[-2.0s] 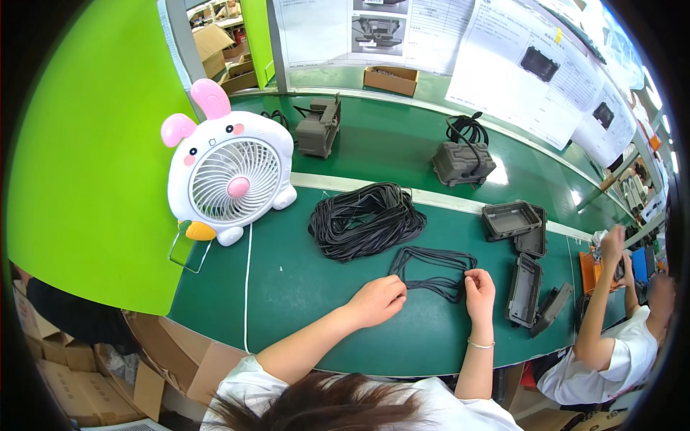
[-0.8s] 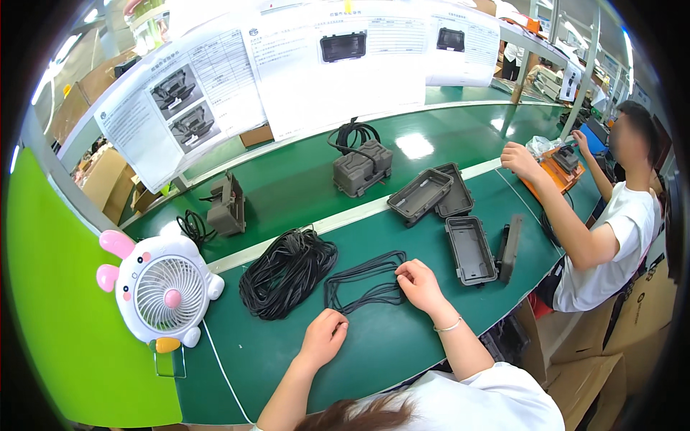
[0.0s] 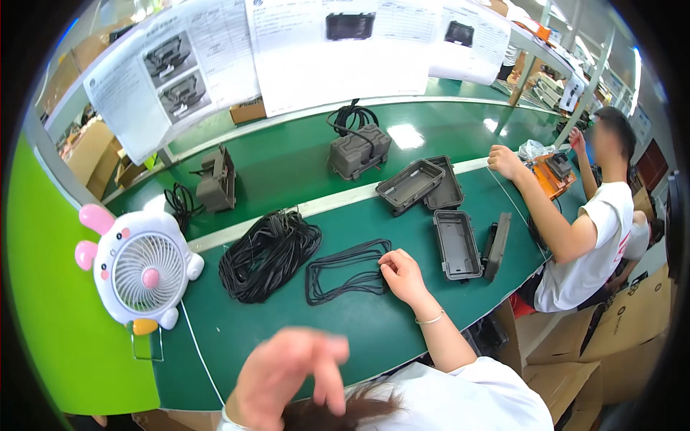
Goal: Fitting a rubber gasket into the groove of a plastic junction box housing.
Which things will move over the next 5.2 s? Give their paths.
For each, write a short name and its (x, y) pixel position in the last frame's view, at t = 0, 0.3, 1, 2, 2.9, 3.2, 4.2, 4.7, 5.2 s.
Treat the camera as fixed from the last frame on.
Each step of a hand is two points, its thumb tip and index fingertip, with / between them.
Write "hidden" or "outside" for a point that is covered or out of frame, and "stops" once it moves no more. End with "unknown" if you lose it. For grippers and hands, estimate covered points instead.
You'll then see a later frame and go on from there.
left hand: (281, 419)/(302, 337) outside outside outside (329, 428)/outside outside unknown

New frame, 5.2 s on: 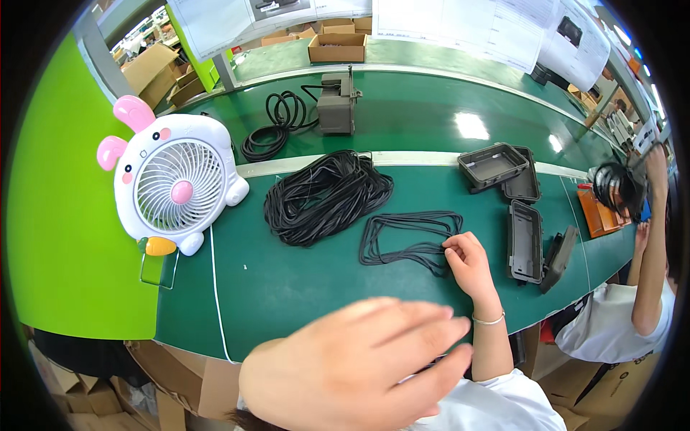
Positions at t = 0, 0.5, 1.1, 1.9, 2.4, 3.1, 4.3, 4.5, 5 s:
gray plastic junction box housing: hidden hidden hidden hidden (240, 131) (240, 131) (240, 131) (243, 121) (284, 110)
left hand: (436, 413)/(457, 366) outside (341, 414)/(348, 397) (389, 430)/(405, 415) outside outside (292, 172)/(280, 147) (254, 124)/(230, 125) (271, 130)/(263, 139)
right hand: (445, 252)/(444, 247) (448, 252)/(446, 247) (452, 245)/(449, 242) (451, 244)/(449, 241) (445, 255)/(443, 252) (448, 253)/(446, 248) (440, 267)/(441, 256) (438, 275)/(439, 261) (451, 261)/(450, 250)

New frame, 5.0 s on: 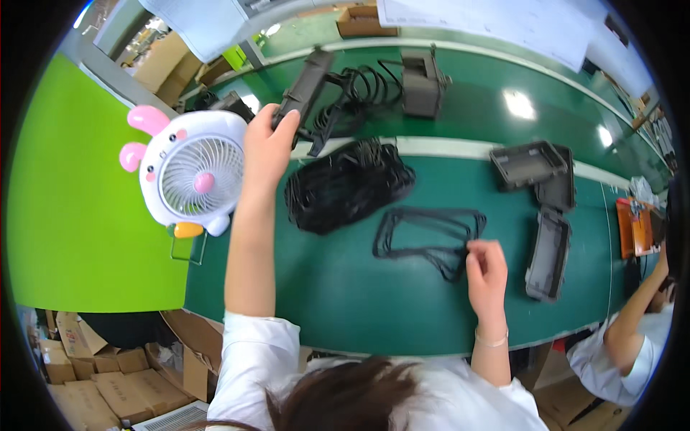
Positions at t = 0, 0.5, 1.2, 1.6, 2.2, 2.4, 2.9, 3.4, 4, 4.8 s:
gray plastic junction box housing: (306, 95) (402, 306) (401, 314) stops
black rubber gasket: hidden hidden hidden (383, 306) (414, 271) (412, 272) (372, 389) (436, 335) (405, 306) (407, 308)
black rubber gasket: hidden hidden hidden (398, 271) (400, 253) (399, 254) (385, 240) stops
left hand: (293, 116)/(287, 124) (362, 333)/(369, 326) (341, 323)/(343, 314) (382, 256)/(385, 245) (366, 260)/(373, 240) (354, 271)/(367, 248) (335, 227)/(335, 217) (362, 338)/(373, 335) (340, 304)/(341, 301) (352, 324)/(342, 337)
right hand: (472, 260)/(473, 249) (401, 347)/(397, 319) (476, 235)/(479, 228) (415, 336)/(402, 332) (473, 265)/(471, 260) (470, 257)/(469, 254) (397, 386)/(392, 387) (546, 307)/(538, 307) (469, 281)/(468, 278) (466, 286)/(459, 277)

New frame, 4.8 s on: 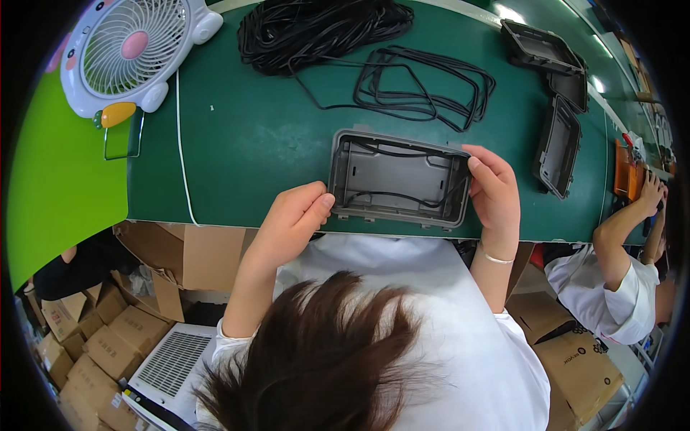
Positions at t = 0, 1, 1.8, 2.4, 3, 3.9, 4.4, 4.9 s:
gray plastic junction box housing: (400, 180) (400, 182) (421, 186) (420, 190) stops
black rubber gasket: (399, 176) (400, 181) (414, 183) (409, 186) (412, 186) stops
left hand: (329, 194)/(316, 214) (335, 208)/(316, 216) (348, 175)/(358, 149) (344, 172)/(335, 170) (340, 171)/(331, 172) (341, 174)/(329, 175) (337, 176)/(331, 176) (342, 187)/(337, 182)
right hand: (468, 158)/(460, 146) (467, 151)/(459, 142) (480, 178)/(478, 139) (473, 190)/(482, 182) (473, 197)/(484, 197) (476, 194)/(472, 184) stops

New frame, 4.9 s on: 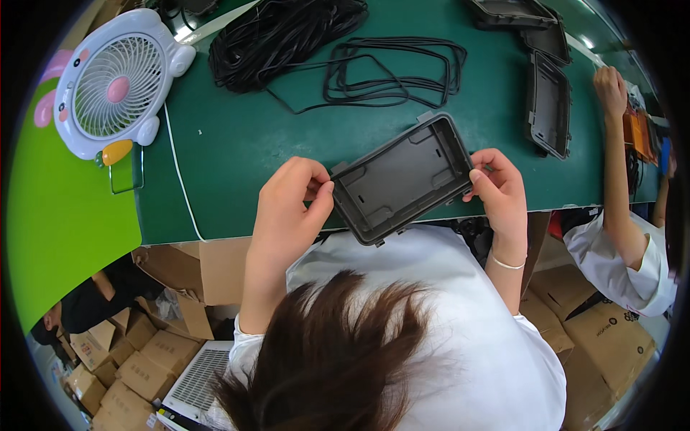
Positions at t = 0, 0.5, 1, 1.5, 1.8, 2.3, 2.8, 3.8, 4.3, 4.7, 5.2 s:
gray plastic junction box housing: (401, 178) (400, 181) (396, 178) (394, 176) (389, 171) (394, 168) (399, 180) (400, 188) (398, 186) (393, 182) (393, 166)
black rubber gasket: (401, 178) (400, 181) (396, 178) (394, 176) (389, 171) (394, 168) (399, 180) (400, 188) (398, 186) (393, 182) (393, 166)
left hand: (327, 186)/(322, 182) (327, 186)/(329, 208) (317, 181)/(327, 203) (318, 180)/(325, 202) (314, 173)/(317, 192) (319, 181)/(322, 201) (342, 127)/(347, 146) (358, 123)/(347, 144) (355, 123)/(345, 143) (338, 125)/(346, 151) (353, 139)/(358, 173)
right hand: (469, 173)/(468, 164) (468, 170)/(468, 166) (467, 169)/(462, 160) (463, 172)/(462, 162) (457, 169)/(452, 151) (467, 165)/(451, 149) (446, 125)/(433, 120) (433, 116)/(414, 120) (429, 122)/(415, 118) (432, 126)/(420, 124) (443, 106)/(417, 128)

